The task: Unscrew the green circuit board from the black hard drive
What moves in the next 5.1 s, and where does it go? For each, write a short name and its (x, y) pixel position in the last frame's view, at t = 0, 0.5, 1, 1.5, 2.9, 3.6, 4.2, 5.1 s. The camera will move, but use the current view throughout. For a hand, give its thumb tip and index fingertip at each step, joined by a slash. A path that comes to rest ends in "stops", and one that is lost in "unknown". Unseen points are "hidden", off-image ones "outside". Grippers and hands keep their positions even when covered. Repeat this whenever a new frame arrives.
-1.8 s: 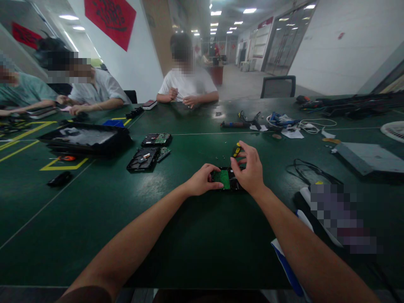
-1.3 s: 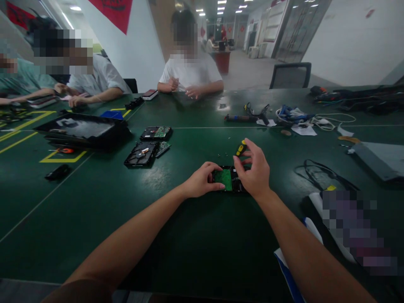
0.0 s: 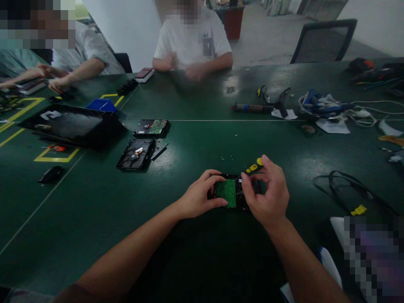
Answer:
black and yellow screwdriver: (251, 170) (251, 169) (248, 171) (250, 173) (248, 178) stops
right hand: (246, 178)/(265, 157) (246, 178)/(264, 157) (245, 180)/(258, 160) (246, 182)/(262, 160) (246, 185)/(256, 162) (246, 185)/(262, 162) stops

